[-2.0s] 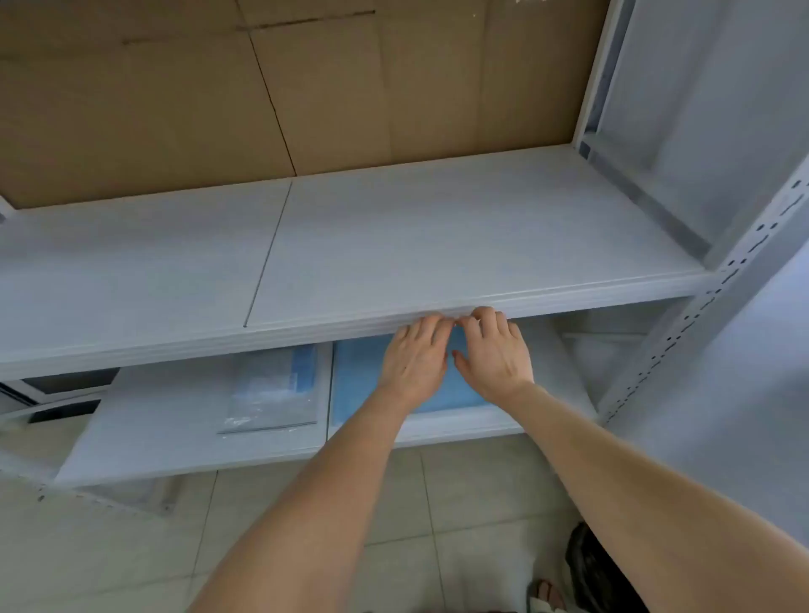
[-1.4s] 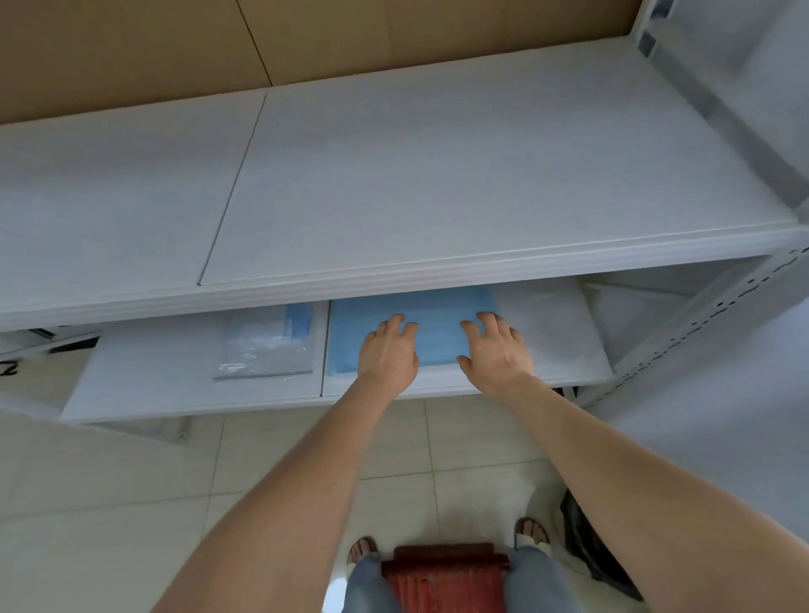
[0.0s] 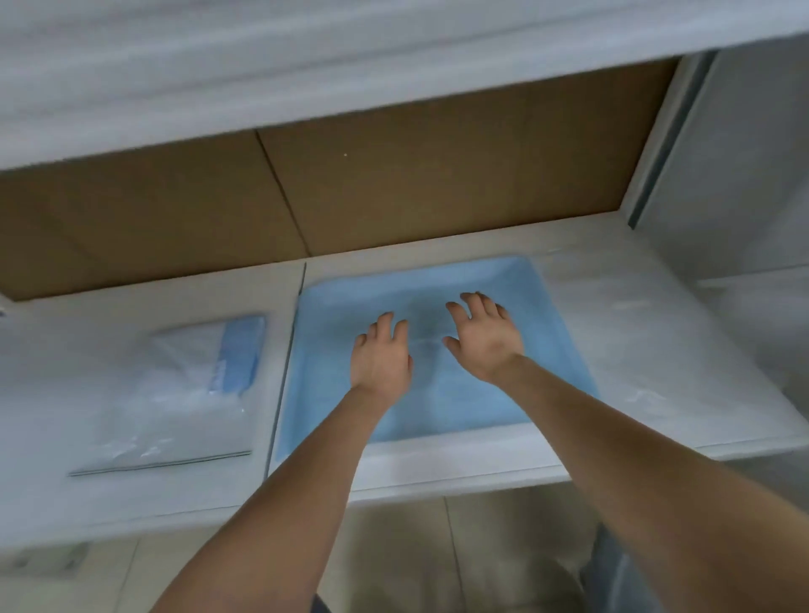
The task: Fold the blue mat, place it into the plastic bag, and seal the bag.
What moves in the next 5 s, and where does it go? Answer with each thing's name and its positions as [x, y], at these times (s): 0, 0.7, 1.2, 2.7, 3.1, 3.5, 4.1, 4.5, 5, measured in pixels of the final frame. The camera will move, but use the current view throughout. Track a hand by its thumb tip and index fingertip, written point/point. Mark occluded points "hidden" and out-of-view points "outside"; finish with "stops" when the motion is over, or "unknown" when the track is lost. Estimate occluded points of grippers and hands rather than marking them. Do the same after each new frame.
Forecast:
blue mat: [427, 350] [427, 350] [427, 350] [439, 350] [457, 348] [488, 349] [456, 352] [433, 359] [449, 361]
translucent plastic tray: [427, 358] [427, 358] [427, 358] [427, 358] [427, 358] [427, 358] [392, 374] [364, 382] [371, 388]
left hand: [403, 350]/[401, 315] [397, 388]/[391, 353] [392, 378]/[386, 347] [272, 338]/[269, 343] [369, 304]/[375, 307] [445, 309]/[452, 293] [392, 353]/[386, 344] [374, 346]/[357, 342] [425, 340]/[419, 335]
right hand: [445, 334]/[451, 298] [460, 376]/[454, 326] [445, 368]/[454, 316] [365, 369]/[375, 339] [384, 303]/[382, 319] [513, 294]/[506, 290] [511, 325]/[503, 322] [500, 330]/[498, 335] [504, 343]/[506, 345]

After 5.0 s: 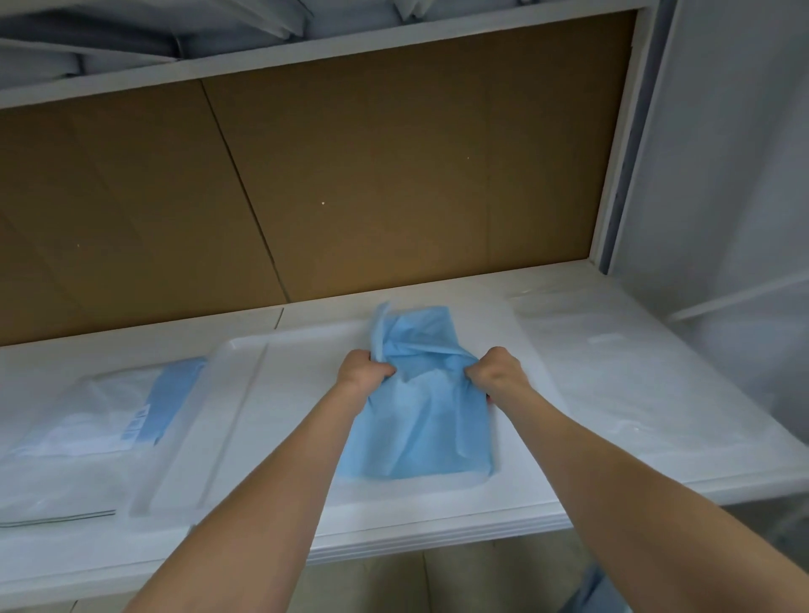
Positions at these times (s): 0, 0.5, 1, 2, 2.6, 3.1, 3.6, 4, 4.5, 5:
blue mat: [420, 398] [407, 396] [401, 392] [412, 395] [418, 397] [425, 400] [432, 396] [412, 399] [380, 403] [440, 343]
translucent plastic tray: [322, 413] [265, 412] stops
left hand: [391, 371]/[386, 368] [459, 369]/[459, 347] [447, 370]/[442, 381] [439, 374]/[438, 382] [455, 364]/[475, 349] [415, 366]/[397, 350] [380, 349]/[371, 329] [347, 383]/[330, 373] [311, 397]/[301, 399] [361, 280]/[366, 280]
right hand: [475, 374]/[477, 376] [466, 361]/[456, 362] [481, 388]/[477, 389] [474, 356]/[484, 365] [469, 329]/[471, 348] [484, 366]/[475, 372] [483, 340]/[503, 358] [464, 379]/[466, 373] [426, 366]/[444, 377] [522, 316]/[502, 302]

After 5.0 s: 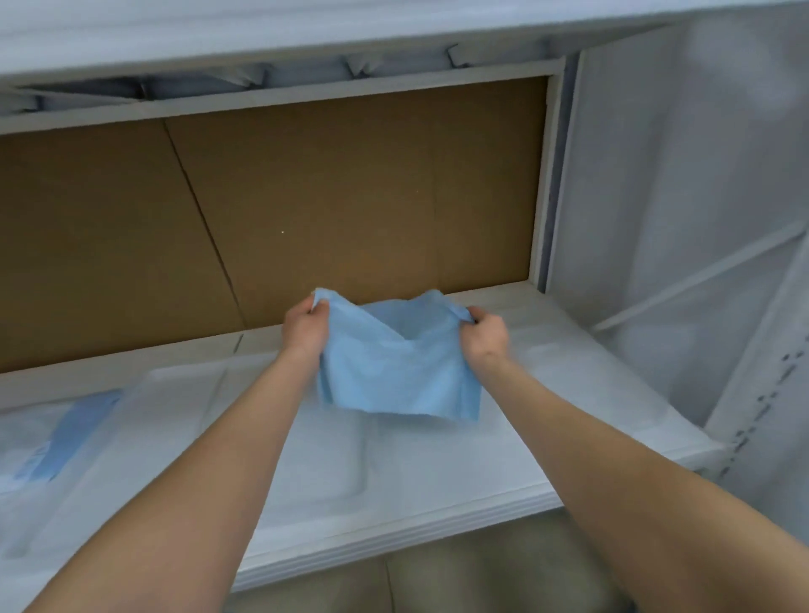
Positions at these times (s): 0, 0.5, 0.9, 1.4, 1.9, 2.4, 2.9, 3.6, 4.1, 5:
blue mat: [397, 356] [512, 379] [511, 391] [500, 392] [497, 390] [503, 392] [484, 391] [518, 392] [527, 392] [511, 393]
left hand: [322, 301]/[327, 301] [440, 370]/[436, 375] [431, 395]/[425, 394] [408, 387]/[403, 381] [420, 373]/[418, 346] [424, 386]/[406, 388] [416, 364]/[420, 370] [481, 384]/[483, 369] [485, 381]/[484, 365] [471, 381]/[470, 386]
right hand: [468, 328]/[451, 317] [582, 339]/[583, 349] [576, 337]/[574, 342] [583, 361]/[583, 355] [540, 367]/[534, 350] [507, 384]/[509, 370] [492, 366]/[484, 371] [539, 371]/[532, 362] [571, 372]/[560, 366] [562, 371]/[554, 359]

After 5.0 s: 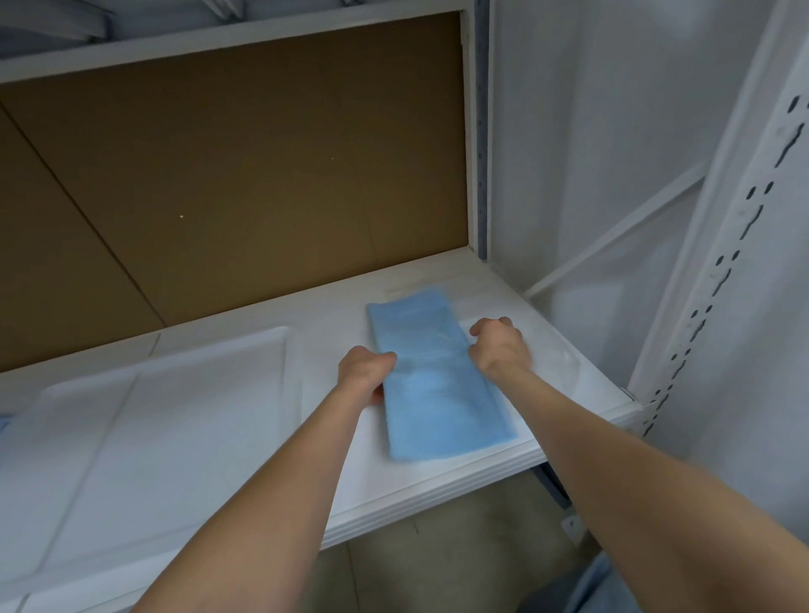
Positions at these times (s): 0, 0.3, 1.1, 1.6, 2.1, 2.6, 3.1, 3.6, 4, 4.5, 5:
blue mat: [432, 373] [405, 380] [395, 357] [386, 276] [400, 370] [404, 372] [406, 377] [407, 377] [405, 368] [404, 367] [401, 363]
left hand: [389, 365]/[388, 371] [367, 365]/[360, 369] [364, 306]/[361, 305] [339, 243]/[327, 232] [366, 396]/[347, 403] [364, 394]/[353, 373] [364, 398]/[352, 394] [397, 401]/[391, 377] [396, 419]/[390, 375] [380, 394]/[389, 387] [373, 403]/[374, 379]
right hand: [483, 344]/[477, 332] [446, 358]/[445, 348] [425, 299]/[430, 284] [428, 226]/[430, 229] [444, 382]/[458, 381] [453, 380]/[449, 377] [458, 381]/[462, 375] [444, 383]/[456, 380] [447, 374]/[450, 368] [405, 386]/[420, 355] [432, 369]/[436, 370]

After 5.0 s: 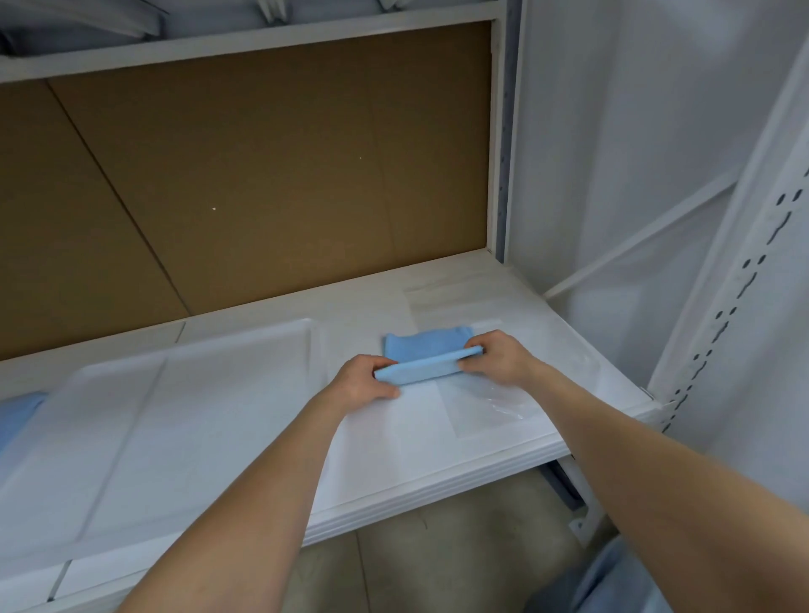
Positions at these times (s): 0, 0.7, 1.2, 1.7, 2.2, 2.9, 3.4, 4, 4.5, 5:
blue mat: [427, 355] [428, 342] [434, 347] [463, 334] [506, 356] [493, 324] [487, 310] [471, 327] [490, 341] [471, 332]
empty-looking clear zip bag with small label: [493, 353] [493, 353] [493, 353] [493, 353] [493, 351] [447, 322] [431, 319] [436, 340] [451, 363] [436, 342]
left hand: [399, 393]/[400, 370] [384, 343]/[384, 356] [412, 350]/[394, 350] [424, 312]/[438, 303] [452, 367]/[448, 371] [475, 374]/[484, 381] [405, 361]/[401, 350] [400, 365]/[408, 348] [433, 366]/[436, 352] [446, 368]/[420, 346]
right hand: [457, 362]/[461, 364] [465, 336]/[478, 347] [483, 340]/[481, 330] [456, 335]/[462, 334] [508, 355]/[511, 351] [499, 314]/[502, 314] [501, 300]/[500, 302] [482, 320]/[481, 321] [499, 334]/[503, 331] [482, 329]/[479, 323]

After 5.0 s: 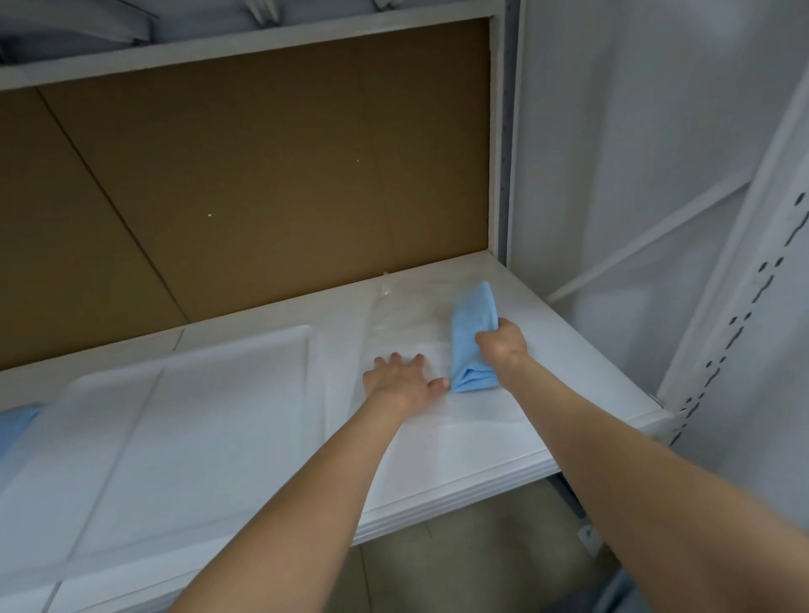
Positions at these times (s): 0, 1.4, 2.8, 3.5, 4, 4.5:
blue mat: [473, 339] [520, 426] [442, 345] [444, 352] [431, 330] [434, 302]
empty-looking clear zip bag with small label: [436, 350] [430, 351] [418, 352] [420, 348] [431, 314] [413, 269]
left hand: [446, 377]/[420, 353] [436, 327]/[443, 345] [420, 415]/[430, 377] [439, 431]/[424, 387] [379, 299]/[374, 301] [349, 213]/[336, 211]
right hand: [484, 335]/[481, 328] [502, 407]/[501, 398] [468, 354]/[459, 337] [499, 353]/[523, 339] [495, 292]/[488, 292] [492, 204]/[482, 203]

